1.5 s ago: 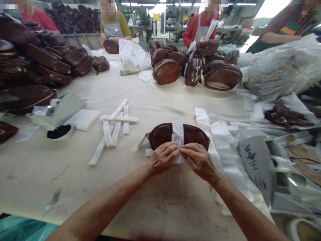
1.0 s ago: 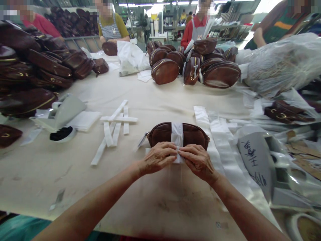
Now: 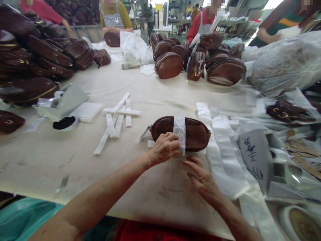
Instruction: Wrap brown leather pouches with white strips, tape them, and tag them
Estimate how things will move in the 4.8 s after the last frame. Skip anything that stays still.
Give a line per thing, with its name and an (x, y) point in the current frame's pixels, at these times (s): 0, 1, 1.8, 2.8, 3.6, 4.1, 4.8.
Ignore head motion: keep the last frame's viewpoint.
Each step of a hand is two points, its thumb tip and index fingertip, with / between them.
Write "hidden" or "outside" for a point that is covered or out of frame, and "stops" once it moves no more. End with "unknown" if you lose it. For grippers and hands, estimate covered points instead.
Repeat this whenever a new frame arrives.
white wrapping strip: (180, 134) (179, 138) (178, 130) (179, 127) (183, 130) (183, 130) (179, 129)
left hand: (179, 151)/(180, 146) (181, 152)/(181, 146) (173, 152)/(179, 149) (181, 147)/(184, 140) (183, 147)/(187, 141) (182, 146)/(189, 141) (180, 149)/(184, 141)
right hand: (189, 173)/(180, 164) (189, 165)/(180, 164) (181, 131)/(180, 136) (183, 125)/(185, 127) (300, 176)/(298, 183) outside/(320, 230) (192, 131)/(192, 138)

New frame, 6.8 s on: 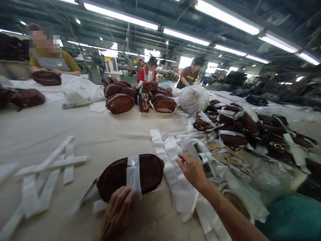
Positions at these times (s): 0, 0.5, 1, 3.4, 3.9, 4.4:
brown leather pouch: (130, 176) (129, 177) hidden (137, 173) stops
brown paper hang tag with string: hidden hidden (240, 141) (143, 184) (142, 198) (141, 212)
right hand: (181, 161)/(178, 158) (216, 161)/(218, 161) (246, 135)/(235, 134) (141, 189)/(138, 182) (145, 200)/(147, 196) (143, 213)/(149, 209)

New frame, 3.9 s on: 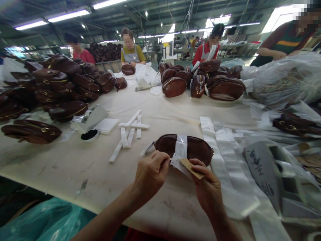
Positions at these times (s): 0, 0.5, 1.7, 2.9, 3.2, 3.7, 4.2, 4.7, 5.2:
brown paper hang tag with string: (192, 168) (190, 177) (181, 174) hidden hidden (148, 163) (145, 158) (156, 149) (157, 148)
left hand: (166, 159)/(169, 163) (159, 160)/(161, 162) (156, 164)/(159, 166) (153, 168)/(155, 172) (153, 156)/(153, 160) (148, 146)/(149, 148) (149, 144)/(150, 143) (153, 148)/(156, 147) (155, 147)/(160, 144)
right hand: (193, 172)/(195, 170) (191, 180)/(196, 180) (186, 172)/(188, 184) (159, 171)/(160, 177) (152, 160)/(154, 158) (145, 147)/(148, 147) (143, 144)/(145, 146) (151, 139)/(155, 141) (154, 139)/(157, 141)

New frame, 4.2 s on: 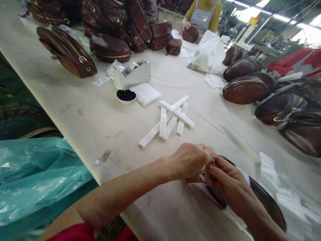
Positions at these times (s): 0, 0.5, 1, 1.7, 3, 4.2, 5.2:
brown leather pouch: (246, 194) (236, 190) (235, 189) (239, 197) (238, 192) (238, 197) (238, 197)
brown paper hang tag with string: (195, 179) (212, 175) (212, 173) (210, 182) hidden (207, 176) (206, 174)
left hand: (208, 164)/(206, 161) (196, 161)/(199, 161) (198, 160)/(205, 160) (196, 161)/(205, 163) (201, 158)/(203, 158) (192, 139)/(194, 137) (197, 155)/(198, 155)
right hand: (205, 162)/(201, 163) (213, 158)/(209, 159) (214, 159)/(210, 158) (210, 163)/(206, 163) (201, 163)/(202, 170) (199, 153)/(195, 155) (199, 153)/(200, 154)

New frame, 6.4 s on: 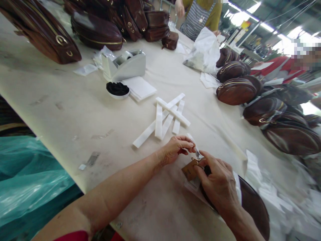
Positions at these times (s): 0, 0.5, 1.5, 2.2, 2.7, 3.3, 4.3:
brown paper hang tag with string: (191, 170) (189, 169) (201, 160) (201, 151) (200, 154) (198, 153) (189, 143)
left hand: (195, 147)/(193, 146) (197, 151)/(195, 150) (198, 146)/(194, 148) (193, 153)/(203, 147) (202, 150)/(196, 146) (204, 151)/(196, 147) (189, 138)/(185, 133)
right hand: (200, 165)/(198, 153) (196, 173)/(198, 162) (202, 160)/(199, 158) (200, 150)/(201, 150) (202, 150)/(204, 155) (194, 151)/(193, 158) (205, 157)/(202, 158)

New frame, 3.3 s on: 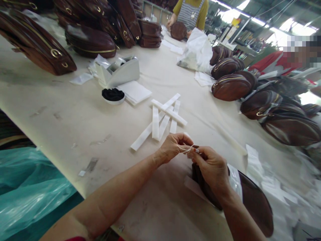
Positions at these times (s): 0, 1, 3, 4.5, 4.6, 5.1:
brown paper hang tag with string: (195, 151) (186, 142) hidden hidden hidden hidden
brown leather pouch: (261, 105) (261, 105) (261, 105) (261, 121) (254, 135) (233, 193)
left hand: (200, 149)/(192, 145) (185, 137)/(181, 133) (205, 177)/(199, 171) (228, 159)/(227, 160) (220, 140)/(216, 140) (252, 156)/(243, 149)
right hand: (191, 150)/(191, 156) (202, 154)/(200, 156) outside (282, 125)/(280, 128) (284, 144)/(278, 145) (242, 237)/(270, 217)

